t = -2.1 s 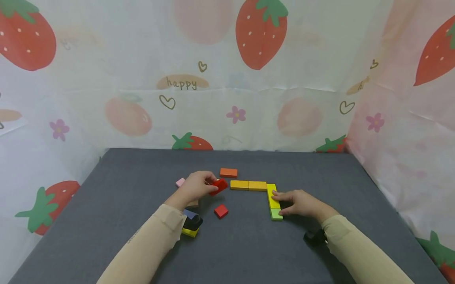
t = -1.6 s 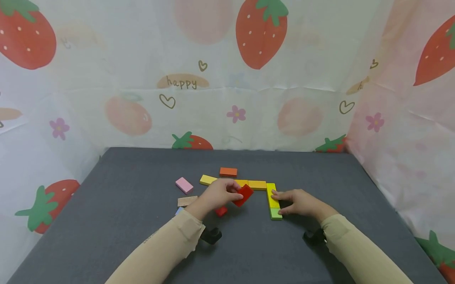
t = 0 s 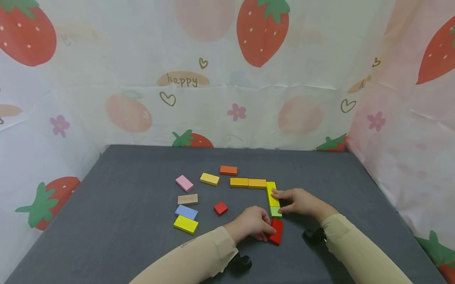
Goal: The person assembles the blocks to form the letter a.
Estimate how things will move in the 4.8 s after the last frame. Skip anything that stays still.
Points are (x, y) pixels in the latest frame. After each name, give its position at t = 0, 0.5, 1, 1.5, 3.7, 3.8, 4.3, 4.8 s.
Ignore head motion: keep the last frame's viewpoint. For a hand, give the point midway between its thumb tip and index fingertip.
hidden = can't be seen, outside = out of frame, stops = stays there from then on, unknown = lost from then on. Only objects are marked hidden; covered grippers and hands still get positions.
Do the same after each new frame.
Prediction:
left hand: (267, 224) (268, 224) (268, 221) (269, 221) (206, 199) (202, 201) (189, 206) (186, 207)

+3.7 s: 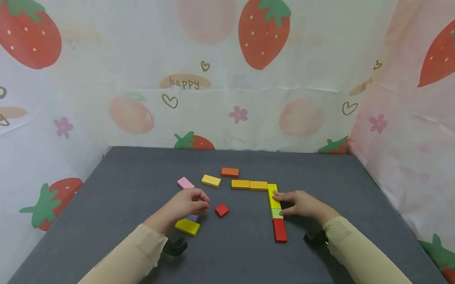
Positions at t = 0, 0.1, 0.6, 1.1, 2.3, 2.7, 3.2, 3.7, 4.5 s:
bright yellow block: (188, 227) (188, 227) (188, 227) (188, 227) (190, 229) (190, 231) (190, 232) (202, 227) (247, 209)
left hand: (207, 201) (203, 203) (190, 207) (187, 208) (184, 223) (184, 224) (186, 224) (196, 221) (239, 204)

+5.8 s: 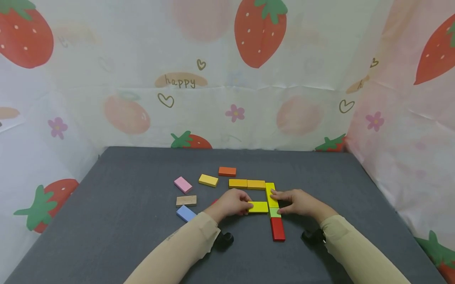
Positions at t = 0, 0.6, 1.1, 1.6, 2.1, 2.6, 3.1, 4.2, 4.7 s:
left hand: (249, 202) (250, 202) (251, 203) (251, 202) (249, 199) (236, 193) (208, 195) (188, 208) (185, 213)

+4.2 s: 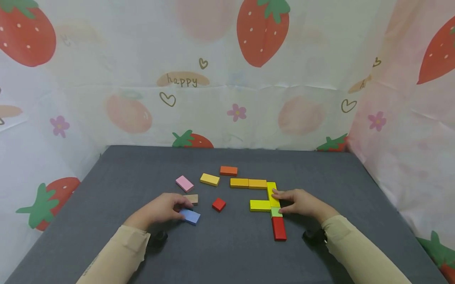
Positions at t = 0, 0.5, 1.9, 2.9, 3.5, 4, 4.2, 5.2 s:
blue block: (189, 216) (189, 217) (211, 210) (236, 206) (237, 204) stops
left hand: (190, 207) (187, 212) (207, 206) (231, 201) (231, 199) stops

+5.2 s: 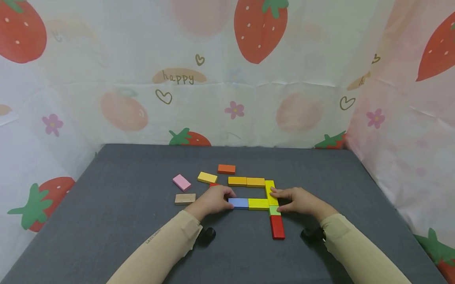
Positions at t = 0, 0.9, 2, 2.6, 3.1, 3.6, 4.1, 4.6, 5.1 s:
plain wooden block: (185, 199) (185, 199) (185, 199) (186, 199) (186, 201) (189, 203) (198, 201) (210, 204) (218, 208)
left hand: (232, 198) (216, 188) (185, 191) (185, 195) (189, 194) (191, 197) (199, 194) (210, 195) (217, 198)

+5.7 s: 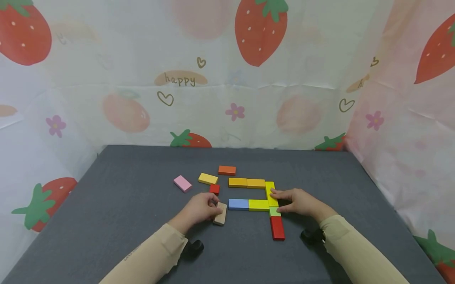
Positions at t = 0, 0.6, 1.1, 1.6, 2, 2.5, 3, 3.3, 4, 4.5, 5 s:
left hand: (219, 203) (219, 204) (220, 205) (221, 205) (218, 201) (193, 181) (177, 176) (178, 176) (182, 180) (186, 181) (189, 180)

